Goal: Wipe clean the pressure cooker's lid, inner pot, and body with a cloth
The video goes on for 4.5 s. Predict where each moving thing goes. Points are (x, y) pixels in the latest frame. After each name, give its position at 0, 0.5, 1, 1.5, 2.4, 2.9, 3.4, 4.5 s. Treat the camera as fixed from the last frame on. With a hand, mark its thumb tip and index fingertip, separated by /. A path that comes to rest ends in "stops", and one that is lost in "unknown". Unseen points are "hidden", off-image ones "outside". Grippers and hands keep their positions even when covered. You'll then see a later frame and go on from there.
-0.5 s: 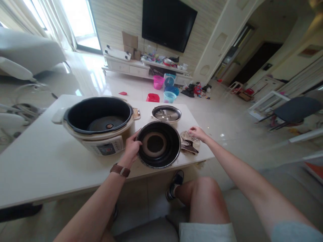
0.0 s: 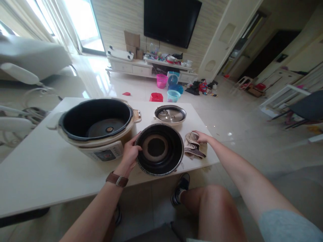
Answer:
black inner pot: (159, 149) (159, 148) (158, 147) (162, 149) (163, 148) (164, 148) (168, 150) (166, 148)
beige and brown cloth: (195, 145) (198, 151) (186, 144) (155, 153) (158, 145) (151, 150) (155, 157) (152, 156)
left hand: (142, 148)/(143, 132) (143, 148)/(144, 131) (143, 148)/(144, 132) (145, 150)/(147, 133) (146, 148)/(149, 132) (147, 149)/(149, 133) (149, 151)/(154, 136) (146, 144)/(147, 137)
right hand: (195, 144)/(192, 132) (202, 147)/(198, 144) (191, 138)/(191, 128) (162, 162)/(155, 155) (160, 152)/(158, 148) (153, 157)/(148, 154) (160, 164)/(155, 162) (153, 176)/(149, 161)

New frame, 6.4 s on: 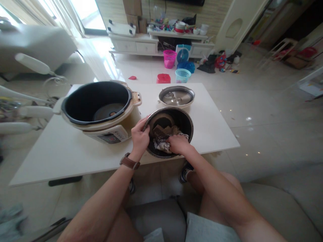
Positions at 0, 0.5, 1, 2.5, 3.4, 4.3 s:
beige and brown cloth: (164, 138) (157, 138) (161, 139) (158, 138) stops
right hand: (170, 147)/(167, 145) (158, 146)/(152, 139) (168, 146)/(163, 140) (153, 151)/(159, 139) (155, 152)/(159, 139) (156, 152)/(159, 139)

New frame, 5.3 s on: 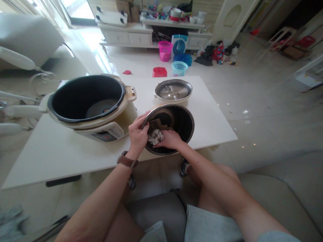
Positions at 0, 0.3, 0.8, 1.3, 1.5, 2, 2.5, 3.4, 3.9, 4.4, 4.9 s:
right hand: (151, 147)/(157, 135) (151, 147)/(157, 134) (152, 147)/(158, 135) (153, 145)/(158, 134) (153, 144)/(158, 134) (154, 144)/(158, 134) (155, 144)/(158, 134) (156, 150)/(156, 134) (157, 148)/(156, 134) (157, 149)/(157, 134) (156, 140)/(154, 135)

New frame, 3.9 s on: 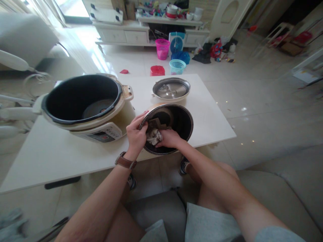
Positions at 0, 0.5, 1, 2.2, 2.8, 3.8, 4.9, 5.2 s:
black inner pot: (168, 129) (167, 129) (166, 129) (162, 127) (157, 127) (162, 129) stops
beige and brown cloth: (154, 134) (155, 134) (154, 132) (149, 134) (156, 118) (155, 128) (153, 135) (153, 135)
left hand: (147, 123)/(151, 114) (148, 123)/(150, 114) (146, 122)/(149, 113) (139, 124)/(140, 117) (137, 122)/(138, 113) (143, 121)/(146, 114) stops
right hand: (155, 148)/(155, 133) (155, 149)/(155, 134) (155, 140)/(153, 135) (152, 141)/(147, 134) (164, 124)/(158, 113) (164, 134)/(157, 128) (156, 146)/(152, 136) (156, 147)/(152, 135)

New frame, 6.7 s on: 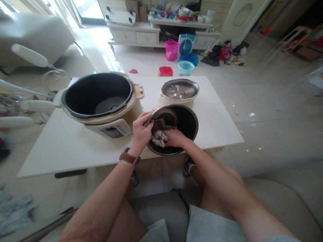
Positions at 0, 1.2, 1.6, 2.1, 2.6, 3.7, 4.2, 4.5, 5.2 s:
beige and brown cloth: (160, 134) (160, 135) (160, 135) (160, 135) (160, 135) (160, 135) (159, 134) (160, 134) (168, 121)
right hand: (162, 147)/(158, 134) (162, 145)/(159, 134) (161, 146)/(158, 134) (162, 147)/(158, 134) (162, 146)/(159, 134) (161, 143)/(159, 135) (161, 145)/(159, 134) (161, 144)/(159, 135) (166, 120)/(165, 115)

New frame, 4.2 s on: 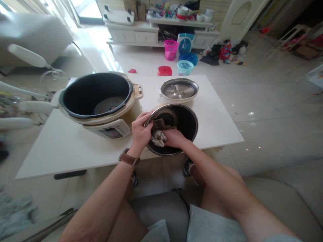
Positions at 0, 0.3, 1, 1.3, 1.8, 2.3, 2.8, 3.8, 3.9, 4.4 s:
beige and brown cloth: (159, 134) (159, 134) (168, 121) (156, 137) (158, 137) (159, 136) (159, 140) (166, 139) (162, 140) (160, 138)
left hand: (152, 121)/(157, 112) (152, 121)/(157, 112) (154, 120)/(157, 112) (150, 119)/(153, 112) (151, 119)/(155, 112) (151, 121)/(153, 114) (145, 122)/(148, 114) (152, 121)/(157, 112) (152, 121)/(156, 112) (146, 122)/(148, 114)
right hand: (161, 145)/(158, 134) (160, 144)/(159, 135) (165, 120)/(165, 115) (160, 144)/(154, 141) (159, 145)/(153, 139) (160, 143)/(155, 137) (167, 149)/(162, 145) (176, 144)/(169, 141) (168, 144)/(161, 140) (165, 146)/(160, 141)

